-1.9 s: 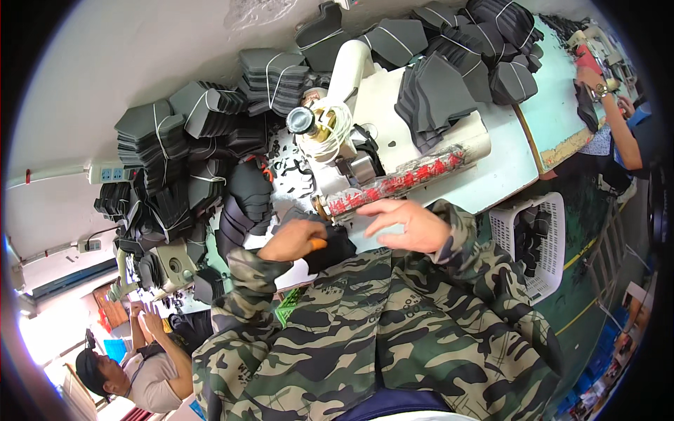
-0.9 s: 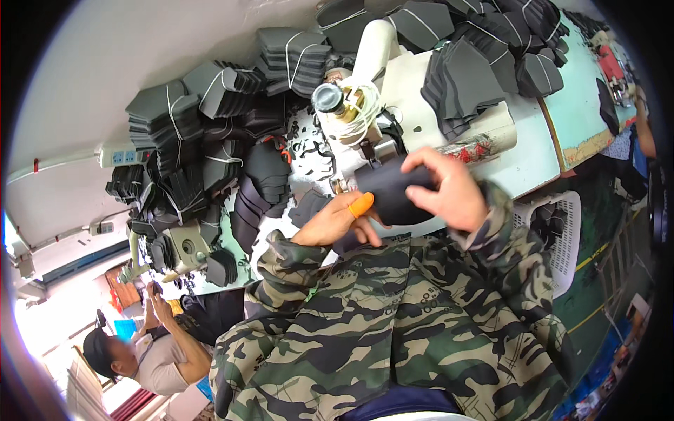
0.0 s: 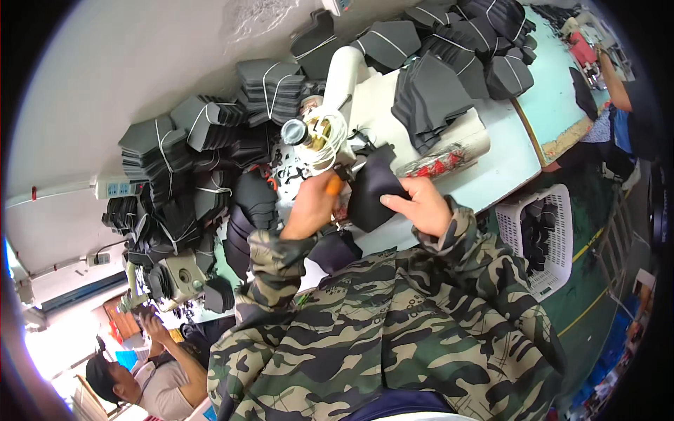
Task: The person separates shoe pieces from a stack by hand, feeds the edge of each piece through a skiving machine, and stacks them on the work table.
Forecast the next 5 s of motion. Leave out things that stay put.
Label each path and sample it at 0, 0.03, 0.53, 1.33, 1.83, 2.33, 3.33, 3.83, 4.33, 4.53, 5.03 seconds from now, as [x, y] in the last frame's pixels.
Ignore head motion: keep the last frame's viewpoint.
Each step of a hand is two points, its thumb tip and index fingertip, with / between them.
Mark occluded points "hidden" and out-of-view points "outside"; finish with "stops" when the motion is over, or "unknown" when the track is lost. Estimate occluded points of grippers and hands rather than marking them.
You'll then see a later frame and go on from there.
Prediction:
dark grey shoe piece: [375, 191] [377, 175] [437, 87] [437, 87] [437, 87] [437, 87] hidden hidden hidden hidden hidden
dark grey shoe piece: [334, 250] [334, 250] [326, 246] [363, 204] [364, 230] [325, 220] [434, 90] stops
dark grey shoe piece: hidden hidden hidden hidden hidden hidden [328, 248] [338, 215] [378, 182] [360, 224] [331, 219]
left hand: [333, 185]/[329, 185] [328, 187]/[329, 184] [321, 249]/[310, 238] [346, 180]/[342, 179] [335, 212]/[346, 218] [323, 194]/[322, 194] [319, 251]/[312, 244] [317, 198]/[319, 207] [339, 190]/[332, 194] [342, 215]/[355, 225] [332, 192]/[331, 194]
right hand: [390, 194]/[388, 183] [392, 192]/[389, 183] [402, 193]/[391, 179] [384, 208]/[375, 191] [383, 226]/[378, 215] [357, 233]/[350, 216] [376, 234]/[366, 229] [362, 227]/[353, 212] [397, 173]/[383, 164] [384, 237]/[374, 218] [357, 242]/[350, 219]

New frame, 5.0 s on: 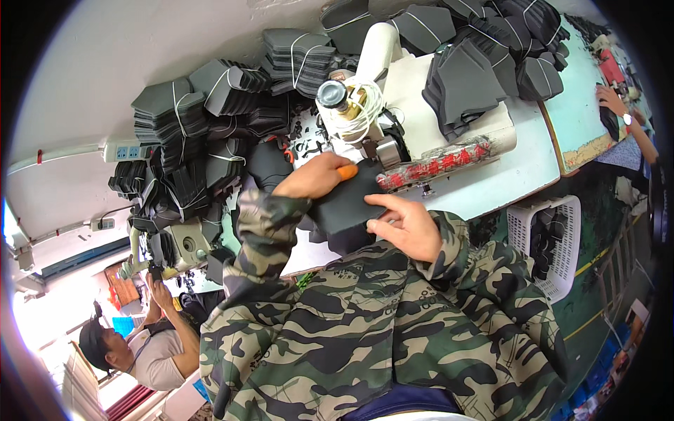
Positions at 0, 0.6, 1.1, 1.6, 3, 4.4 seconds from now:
dark grey shoe piece: [349, 198] [402, 171] [492, 48] [468, 76] [468, 76] hidden
dark grey shoe piece: hidden [344, 229] [344, 229] [376, 223] [370, 188] [469, 80]
dark grey shoe piece: hidden hidden hidden hidden [340, 232] [380, 187]
left hand: [352, 171]/[351, 173] [349, 171]/[351, 176] [339, 231]/[332, 216] [356, 209]/[353, 215] [367, 151]/[368, 145] [364, 154]/[364, 144]
right hand: [373, 225]/[368, 200] [415, 178]/[428, 143] [501, 82]/[498, 59] [399, 232]/[388, 222] [398, 193]/[406, 163] [395, 209]/[389, 189]

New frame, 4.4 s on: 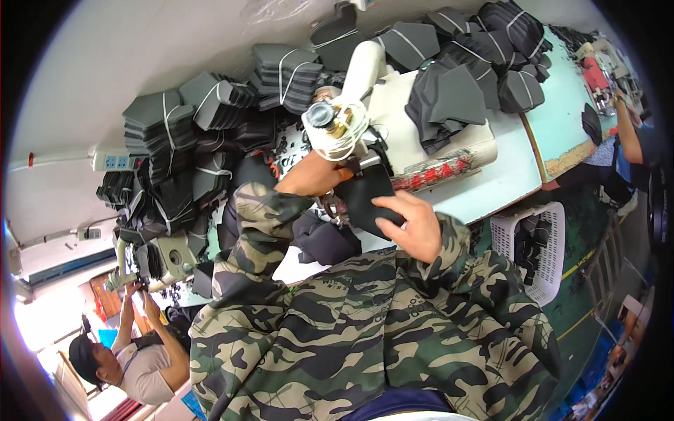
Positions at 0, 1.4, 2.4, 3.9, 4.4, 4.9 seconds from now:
dark grey shoe piece: [369, 198] [463, 94] [463, 94] hidden hidden hidden
dark grey shoe piece: [327, 241] [330, 240] [376, 217] [468, 90] stops
dark grey shoe piece: hidden hidden hidden [354, 207] [377, 221] [372, 197]
left hand: [354, 167]/[354, 157] [323, 233]/[318, 224] [348, 204]/[361, 215] [337, 181]/[334, 187] [356, 211]/[366, 223] [360, 173]/[351, 175]
right hand: [383, 219]/[377, 200] [422, 210]/[413, 189] [395, 225]/[389, 208] [369, 214]/[365, 195] [394, 228]/[387, 209] [397, 203]/[396, 187]

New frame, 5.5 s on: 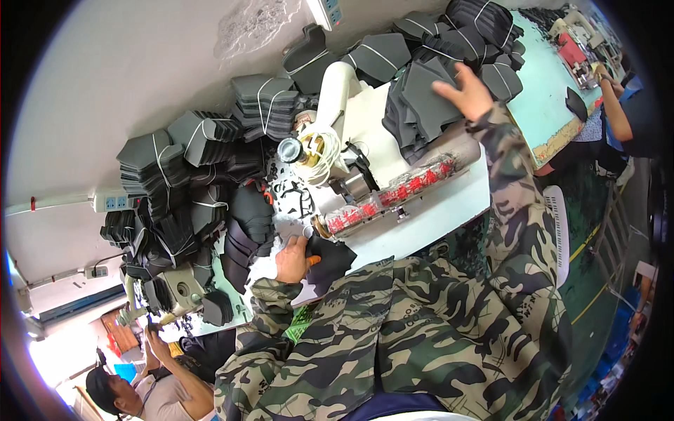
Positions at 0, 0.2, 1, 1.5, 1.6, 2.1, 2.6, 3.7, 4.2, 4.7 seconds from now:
dark grey shoe piece: [430, 95] [414, 108] [414, 108] [414, 108] [414, 108] hidden hidden hidden hidden hidden
dark grey shoe piece: [329, 259] [326, 263] [350, 198] [331, 243] [325, 242] [384, 121] [423, 103] [423, 103] [423, 103] hidden
dark grey shoe piece: hidden hidden [324, 267] [324, 267] [324, 267] [324, 267] [345, 256] [335, 246] [352, 218] [417, 98]
left hand: [318, 257]/[305, 244] [325, 266]/[319, 254] [332, 196]/[330, 186] [323, 222]/[322, 224] [321, 216]/[321, 216] [306, 250]/[291, 253] [333, 270]/[331, 257] [328, 226]/[327, 231] [341, 190]/[335, 188] [317, 269]/[300, 256]
right hand: [436, 87]/[454, 65] [422, 122]/[420, 100] [368, 193]/[358, 186] [351, 256]/[343, 244] [345, 257]/[336, 243] [419, 143]/[400, 124] [381, 270]/[363, 264] [354, 254]/[345, 240] [375, 219]/[377, 198] [453, 133]/[433, 114]

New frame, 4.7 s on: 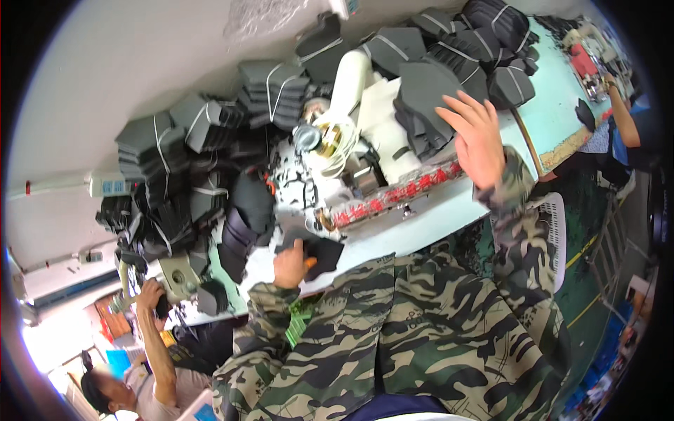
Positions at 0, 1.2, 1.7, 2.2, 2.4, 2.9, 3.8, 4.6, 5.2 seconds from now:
dark grey shoe piece: [317, 250] [365, 196] [385, 213] [363, 261] [338, 249] [357, 211] [430, 89] stops
dark grey shoe piece: hidden hidden [294, 248] [294, 248] [294, 248] [294, 248] [316, 255] [337, 227] [362, 240]
left hand: [315, 262]/[299, 248] [334, 205]/[332, 203] [344, 237]/[356, 230] [360, 239]/[358, 232] [331, 223]/[329, 225] [346, 176]/[345, 171] [303, 249]/[302, 241] [319, 204]/[318, 205] [345, 225]/[350, 230]
right hand: [463, 131]/[444, 110] [386, 196]/[379, 182] [403, 209]/[396, 193] [382, 258]/[374, 254] [364, 245]/[357, 236] [385, 212]/[384, 191] [369, 250]/[362, 241] [361, 223]/[354, 205] [377, 244]/[368, 226]

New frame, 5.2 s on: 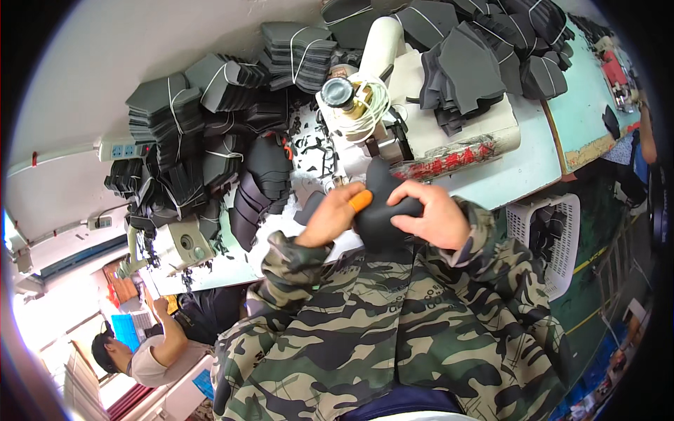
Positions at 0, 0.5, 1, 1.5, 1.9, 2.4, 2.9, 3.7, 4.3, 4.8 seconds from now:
dark grey shoe piece: [383, 210] [347, 194] [449, 74] [471, 67] [471, 67] [471, 67] [471, 67] [471, 67] [471, 67] hidden
dark grey shoe piece: [312, 210] [312, 210] [312, 210] [362, 223] [369, 195] [386, 159] [363, 215] [383, 182] [419, 158] [461, 63]
left hand: [367, 194]/[371, 200] [351, 167]/[351, 166] [308, 183]/[300, 182] [348, 234]/[346, 220] [346, 181]/[350, 189] [367, 159]/[370, 141] [355, 190]/[355, 203] [370, 156]/[367, 153] [350, 156]/[351, 163] [438, 117]/[398, 92]
right hand: [399, 217]/[391, 197] [373, 213]/[373, 189] [490, 110]/[480, 85] [394, 234]/[382, 226] [388, 196]/[382, 176] [413, 172]/[401, 155] [384, 218]/[377, 200] [409, 181]/[412, 161] [435, 175]/[428, 167] [488, 61]/[497, 57]

